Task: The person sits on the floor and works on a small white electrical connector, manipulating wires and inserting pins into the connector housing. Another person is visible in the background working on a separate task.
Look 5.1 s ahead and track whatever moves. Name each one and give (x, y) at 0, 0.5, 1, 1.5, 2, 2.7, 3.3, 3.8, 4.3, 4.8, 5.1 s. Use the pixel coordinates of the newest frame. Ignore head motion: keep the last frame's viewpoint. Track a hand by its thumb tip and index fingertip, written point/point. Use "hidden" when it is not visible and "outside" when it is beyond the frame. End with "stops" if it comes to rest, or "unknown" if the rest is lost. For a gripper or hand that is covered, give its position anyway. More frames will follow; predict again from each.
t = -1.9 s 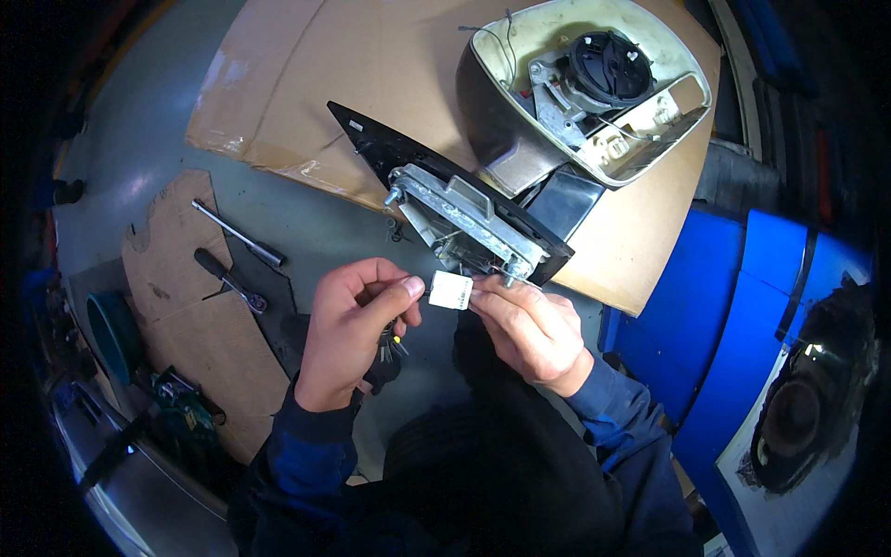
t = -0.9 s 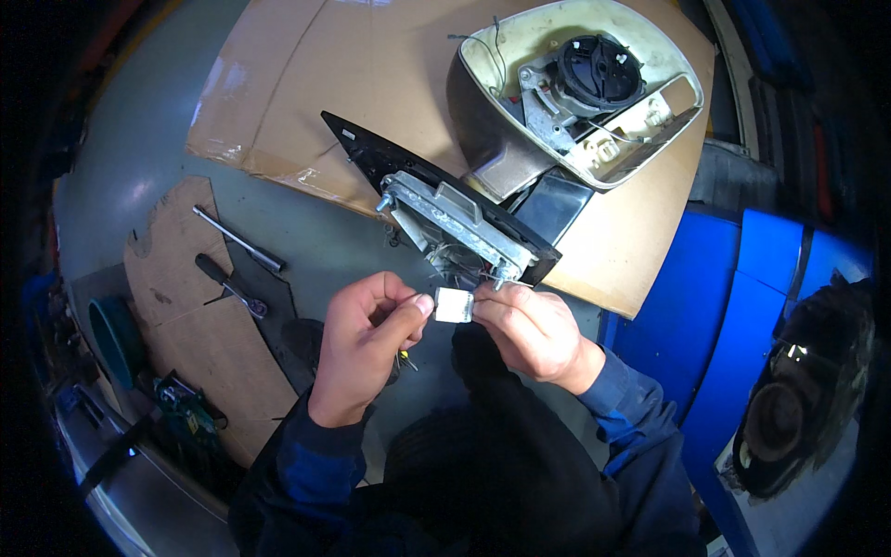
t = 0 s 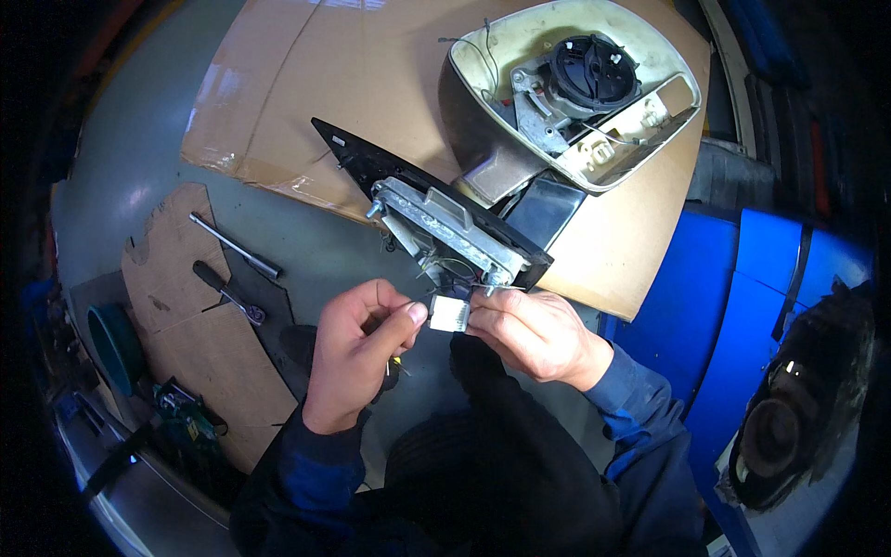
small white electrical connector: (448, 315) (446, 316) (432, 310) (444, 327) (458, 328) (487, 323) (477, 325) (474, 326) (470, 328) (463, 329) (460, 329)
bunch of terminal removal keys: (391, 369) (391, 367) (365, 342) (405, 383) (414, 374) (376, 410) (405, 408) (403, 401) (411, 393) stops
left hand: (418, 308)/(410, 324) (419, 306)/(413, 322) (409, 325)/(398, 329) (431, 352)/(419, 354) (440, 355)/(430, 344) (414, 378)/(400, 368) (440, 370)/(428, 366) (435, 364)/(427, 358) (439, 362)/(433, 349) (433, 358)/(431, 351) (433, 357)/(431, 348)
right hand: (481, 332)/(473, 313) (475, 332)/(475, 319) (468, 340)/(471, 319) (434, 327)/(443, 292) (442, 338)/(460, 298) (447, 331)/(487, 290) (439, 339)/(488, 304) (438, 337)/(485, 309) (435, 338)/(478, 317) (440, 339)/(474, 317) (440, 338)/(468, 317)

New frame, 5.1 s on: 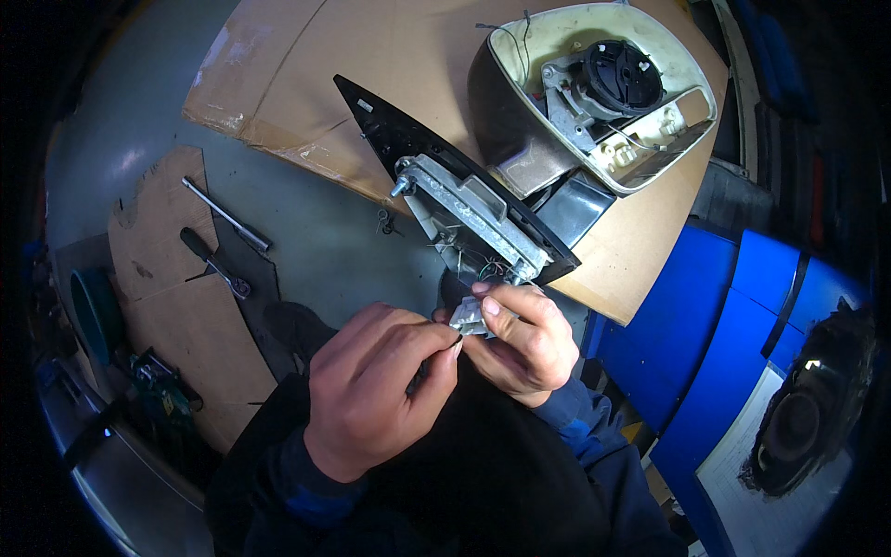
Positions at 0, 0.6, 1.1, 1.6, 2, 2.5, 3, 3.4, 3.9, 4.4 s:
bunch of terminal removal keys: (418, 379) (462, 336) (469, 336) hidden hidden hidden (472, 347) stops
left hand: (444, 343)/(446, 334) (448, 342)/(453, 336) (461, 356)/(463, 352) (471, 365)/(482, 346) (471, 360)/(473, 346) (460, 371)/(465, 359) (466, 359)/(466, 356) (463, 367)/(466, 364) (463, 360)/(466, 357) (465, 354)/(465, 351)
right hand: (447, 324)/(482, 305) (449, 317)/(482, 305) (446, 331)/(497, 312) (445, 336)/(501, 312) (445, 330)/(501, 315) (449, 325)/(499, 318) (456, 328)/(495, 319) stops

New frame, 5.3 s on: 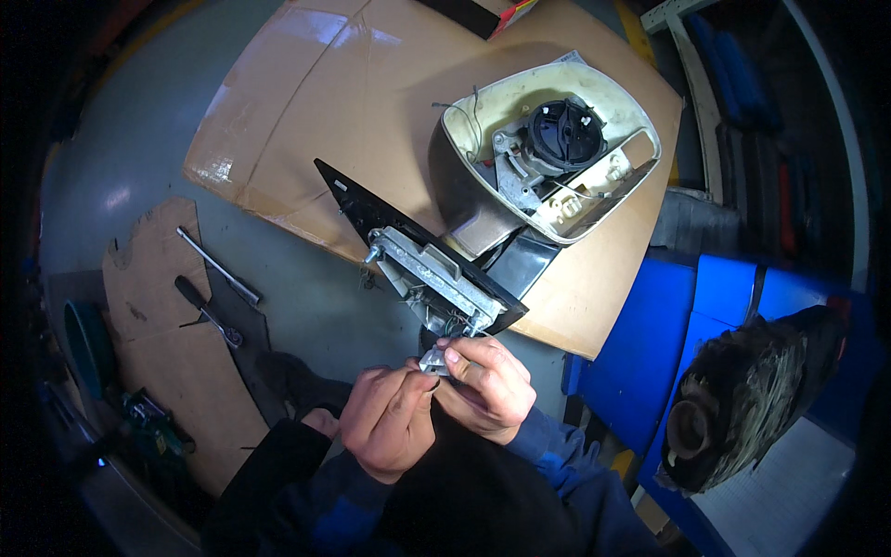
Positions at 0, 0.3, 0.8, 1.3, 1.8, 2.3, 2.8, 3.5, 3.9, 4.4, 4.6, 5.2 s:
small white electrical connector: (434, 361) (434, 365) (441, 364) (450, 362) (453, 363) (454, 365) (444, 363) (453, 365) (452, 365) (450, 366) (449, 363) (435, 365)
bunch of terminal removal keys: (434, 384) (433, 390) (429, 384) (404, 410) (401, 388) (405, 388) (445, 391) (332, 389) (364, 410) (388, 414) (389, 412) (429, 384)
left hand: (424, 375)/(428, 372) (422, 382)/(425, 378) (426, 377)/(425, 374) (431, 379)/(434, 362) (423, 384)/(428, 361) (429, 387)/(431, 363) (438, 390)/(436, 382) (372, 393)/(369, 380) (414, 394)/(405, 382) (427, 385)/(428, 372) stops

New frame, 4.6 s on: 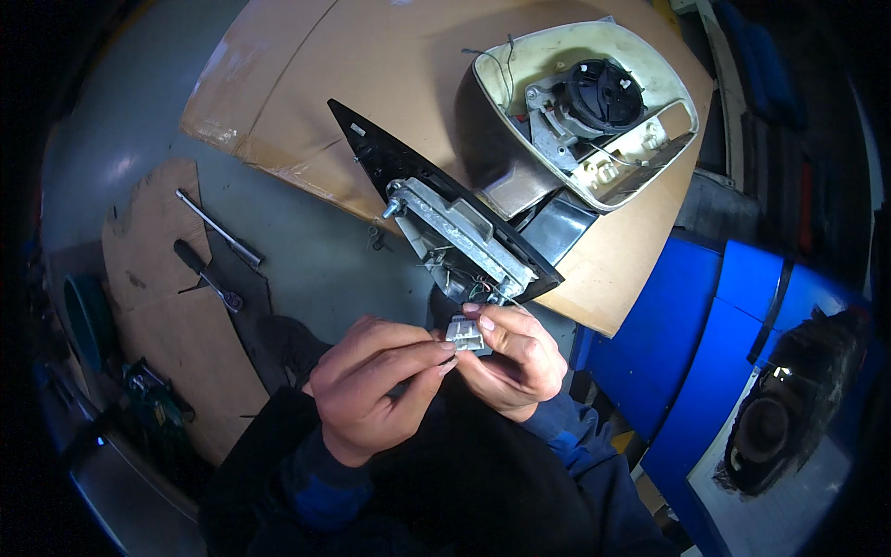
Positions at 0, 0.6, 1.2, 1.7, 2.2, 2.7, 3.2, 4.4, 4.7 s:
small white electrical connector: (465, 334) (449, 336) (446, 329) (448, 327) (427, 303) (440, 312) (450, 312) (475, 334) (481, 333)
bunch of terminal removal keys: (398, 389) (444, 358) (441, 346) (397, 364) (414, 338) (427, 353) (435, 357) (445, 369) (509, 356)
left hand: (441, 356)/(444, 344) (438, 353)/(439, 347) (433, 341)/(435, 341) (427, 339)/(421, 332) (403, 310)/(416, 298) (418, 320)/(431, 306) (432, 327)/(445, 310) (421, 359)/(431, 335) (465, 337)/(479, 313)
right hand: (441, 342)/(478, 326) (438, 340)/(468, 329) (440, 338)/(468, 323) (438, 340)/(466, 320) (437, 324)/(455, 301) (437, 325)/(450, 300) (444, 326)/(465, 311) (478, 341)/(478, 320) (472, 349)/(481, 319)

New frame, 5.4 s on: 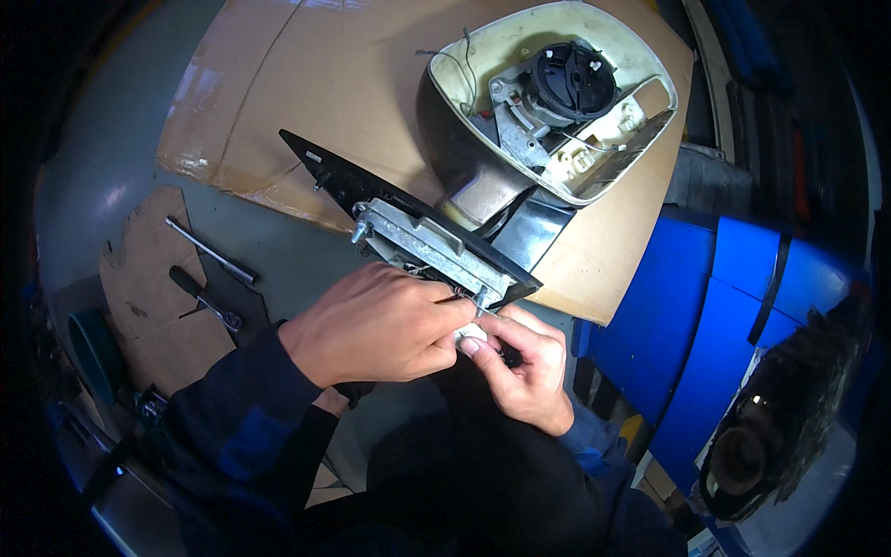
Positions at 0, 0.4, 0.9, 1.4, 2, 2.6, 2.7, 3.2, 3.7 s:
small white electrical connector: (471, 336) (470, 336) (469, 337) (470, 332) (458, 323) (453, 342) (460, 338) (428, 322) (428, 322)
bunch of terminal removal keys: (508, 356) (511, 359) (508, 364) (499, 378) (510, 378) (495, 362) (499, 367) (483, 456) (101, 337)
left hand: (447, 335)/(437, 322) (457, 334)/(439, 318) (453, 329)/(435, 317) (449, 324)/(439, 316) (400, 343)/(401, 324) (451, 315)/(445, 319) (454, 317)/(448, 320) (413, 357)/(417, 340) (334, 452)/(331, 435)
right hand: (465, 344)/(471, 320) (465, 348)/(464, 323) (468, 345)/(466, 325) (467, 346)/(466, 321) (481, 368)/(479, 341) (461, 353)/(465, 338) (462, 355)/(465, 339) (450, 414)/(476, 412) (290, 457)/(222, 365)

